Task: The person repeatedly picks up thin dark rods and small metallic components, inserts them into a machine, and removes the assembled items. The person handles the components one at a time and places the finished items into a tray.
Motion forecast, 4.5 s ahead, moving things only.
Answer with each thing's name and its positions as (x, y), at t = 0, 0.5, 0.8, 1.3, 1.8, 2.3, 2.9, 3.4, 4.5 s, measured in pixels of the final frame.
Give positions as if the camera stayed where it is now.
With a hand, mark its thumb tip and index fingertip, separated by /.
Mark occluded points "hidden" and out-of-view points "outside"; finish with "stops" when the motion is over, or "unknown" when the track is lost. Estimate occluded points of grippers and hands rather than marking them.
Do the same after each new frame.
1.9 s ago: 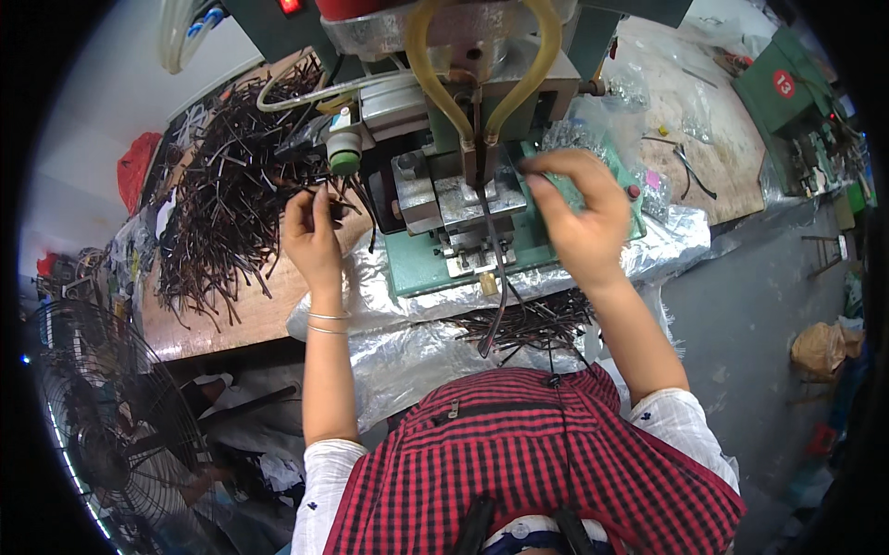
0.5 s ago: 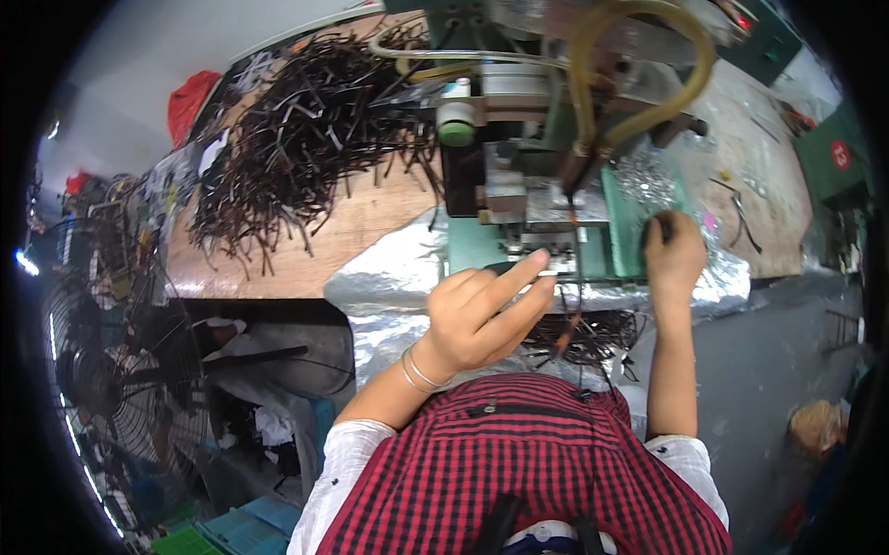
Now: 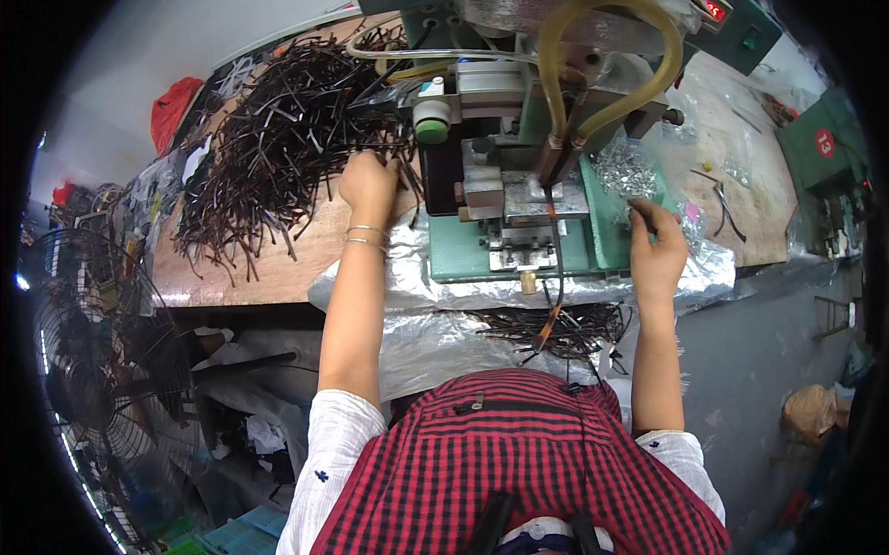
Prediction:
thin dark rod: hidden (355, 208) (351, 181) (565, 272) (559, 279) (559, 279) (559, 279) hidden hidden
thin dark rod: hidden hidden hidden hidden hidden hidden (372, 192) (513, 278) (552, 276)
left hand: (387, 164)/(371, 169) (339, 204)/(332, 198) (364, 182)/(361, 169) (556, 265)/(554, 264) (514, 285)/(527, 274) (372, 154)/(351, 154) (371, 175)/(373, 179) (526, 274)/(525, 271) (354, 177)/(351, 170)
right hand: (639, 215)/(638, 204) (589, 186)/(592, 171) (550, 185)/(583, 136) (658, 197)/(669, 168) (637, 235)/(641, 228) (637, 230)/(639, 221) (568, 182)/(583, 156) (572, 227)/(593, 150) (634, 221)/(638, 210)

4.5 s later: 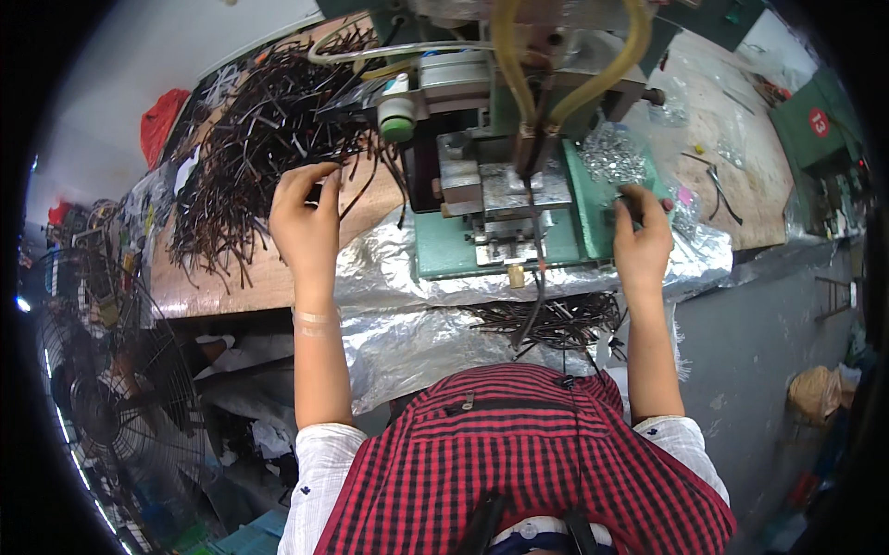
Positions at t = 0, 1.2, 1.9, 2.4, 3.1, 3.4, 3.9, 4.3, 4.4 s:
thin dark rod: hidden (464, 267) (531, 265) (533, 270) (533, 270) (535, 264) hidden hidden hidden
thin dark rod: hidden hidden hidden hidden (342, 192) (344, 209) (537, 263) stops
left hand: (333, 182)/(329, 176) (488, 265)/(479, 254) (528, 270)/(535, 259) (301, 220)/(302, 220) (357, 192)/(356, 193) (362, 193)/(359, 188) (537, 251)/(544, 242) (524, 254)/(542, 240) (483, 261)/(492, 246)
right hand: (620, 205)/(624, 194) (536, 195)/(559, 130) (608, 207)/(611, 200) (618, 200)/(618, 190) (540, 173)/(553, 142) (531, 170)/(553, 126) (647, 182)/(658, 153) (617, 193)/(620, 184) (622, 192)/(624, 184)

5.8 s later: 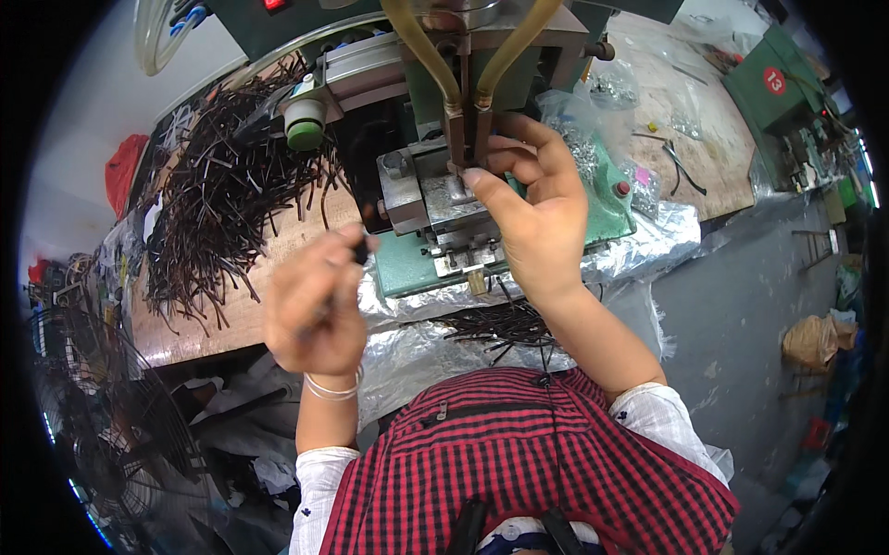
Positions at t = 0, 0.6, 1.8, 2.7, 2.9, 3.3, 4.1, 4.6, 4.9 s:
thin dark rod: (326, 291) (485, 269) (493, 275) hidden hidden hidden hidden hidden hidden
thin dark rod: hidden hidden hidden hidden hidden hidden (314, 208) (268, 216) (265, 178)
left hand: (359, 260)/(345, 252) (491, 257)/(481, 254) (299, 233)/(295, 225) (489, 267)/(488, 265) (488, 266)/(487, 266) (434, 284)/(431, 273) (315, 224)/(310, 225) (302, 206)/(298, 201) (308, 159)/(296, 139)
right hand: (471, 185)/(492, 129) (590, 179)/(593, 163) (569, 201)/(567, 188) (573, 161)/(578, 118) (591, 165)/(596, 146) (573, 179)/(579, 175) (585, 201)/(585, 188) (478, 176)/(502, 133) (466, 183)/(498, 130)

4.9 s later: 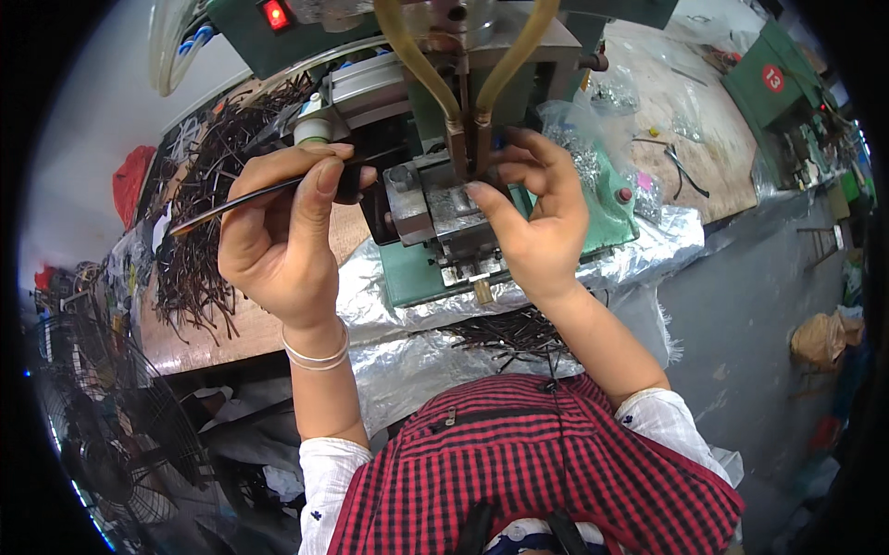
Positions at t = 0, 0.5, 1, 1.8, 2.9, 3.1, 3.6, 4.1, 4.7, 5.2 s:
thin dark rod: (278, 186) (487, 270) (490, 277) (523, 256) hidden hidden hidden hidden hidden hidden
thin dark rod: hidden hidden hidden hidden (474, 270) (491, 267) (494, 277) (494, 277) (494, 277) hidden
thin dark rod: hidden hidden hidden hidden hidden hidden hidden hidden (323, 207) (280, 202)
left hand: (323, 169)/(312, 150) (491, 260)/(491, 254) (497, 260)/(493, 254) (359, 157)/(351, 163) (477, 282)/(479, 270) (498, 272)/(500, 266) (459, 299)/(469, 289) (345, 214)/(342, 210) (324, 206)/(325, 198) (334, 186)/(320, 178)
right hand: (473, 192)/(504, 140) (552, 184)/(543, 161) (588, 220)/(589, 207) (580, 209)/(578, 198) (494, 232)/(490, 151) (602, 174)/(612, 142) (578, 214)/(581, 210) (595, 204)/(591, 194) (494, 184)/(503, 152) (476, 209)/(491, 143)

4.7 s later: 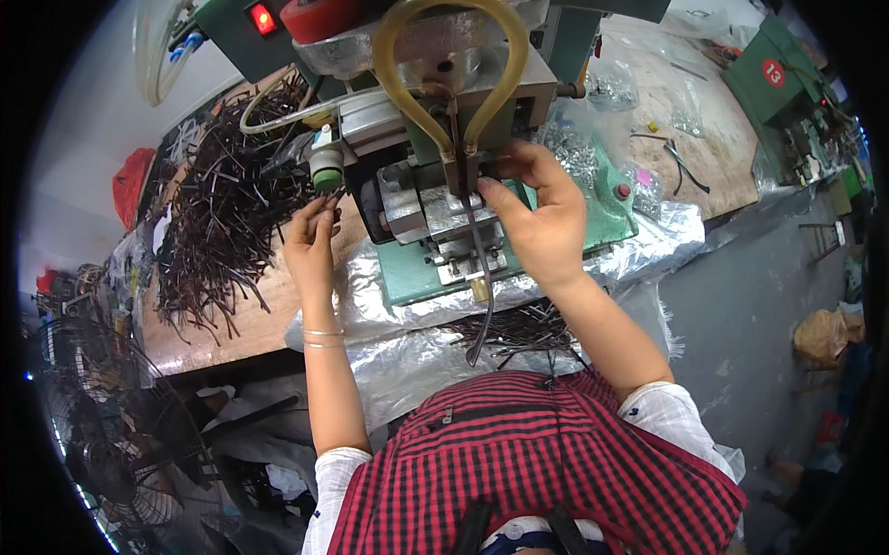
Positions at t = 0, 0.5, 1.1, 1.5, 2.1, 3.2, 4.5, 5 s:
thin dark rod: (320, 211) (269, 215) hidden hidden (377, 344) (400, 355) (482, 275) (490, 272)
clear plastic bag: (569, 136) (569, 136) (554, 122) (545, 136) (581, 122) (583, 119) hidden hidden
left hand: (320, 210)/(321, 202) (322, 195)/(308, 188) (408, 283)/(407, 269) (397, 298)/(390, 287) (402, 313)/(393, 309) (441, 317)/(430, 311) (490, 265)/(490, 256) (473, 288)/(471, 268)
right hand: (486, 185)/(495, 152) (468, 212)/(482, 144) (543, 133)/(545, 109) (546, 143)/(550, 132) (582, 134)/(589, 122) (598, 127)/(601, 112) (618, 171)/(619, 151) (588, 212)/(595, 209)

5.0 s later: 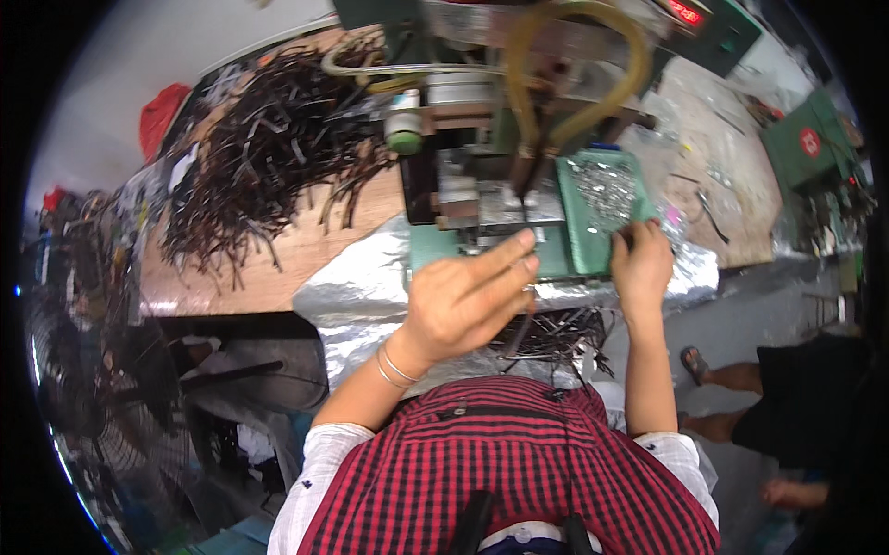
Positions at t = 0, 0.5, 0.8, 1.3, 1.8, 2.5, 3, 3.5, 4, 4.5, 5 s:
thin dark rod: hidden hidden hidden (345, 206) (532, 272) (532, 274) (532, 274) (532, 274) hidden hidden hidden
thin dark rod: hidden hidden hidden hidden hidden hidden hidden (356, 177) (512, 259) (532, 268) (534, 277)
left hand: (507, 283)/(513, 263) (347, 186)/(337, 182) (309, 197)/(303, 188) (364, 206)/(362, 209) (529, 261)/(532, 254) (449, 281)/(457, 265) (332, 200)/(329, 195) (357, 185)/(353, 174) (499, 272)/(494, 265) (533, 252)/(532, 247) (346, 230)/(342, 219)
right hand: (618, 236)/(625, 235) (603, 218)/(607, 208) (625, 244)/(627, 235) (529, 188)/(556, 150) (595, 194)/(613, 144) (630, 233)/(635, 226) (634, 227)/(636, 216) (545, 189)/(554, 164) (537, 230)/(564, 153) (625, 232)/(627, 216) (619, 230)/(618, 228)

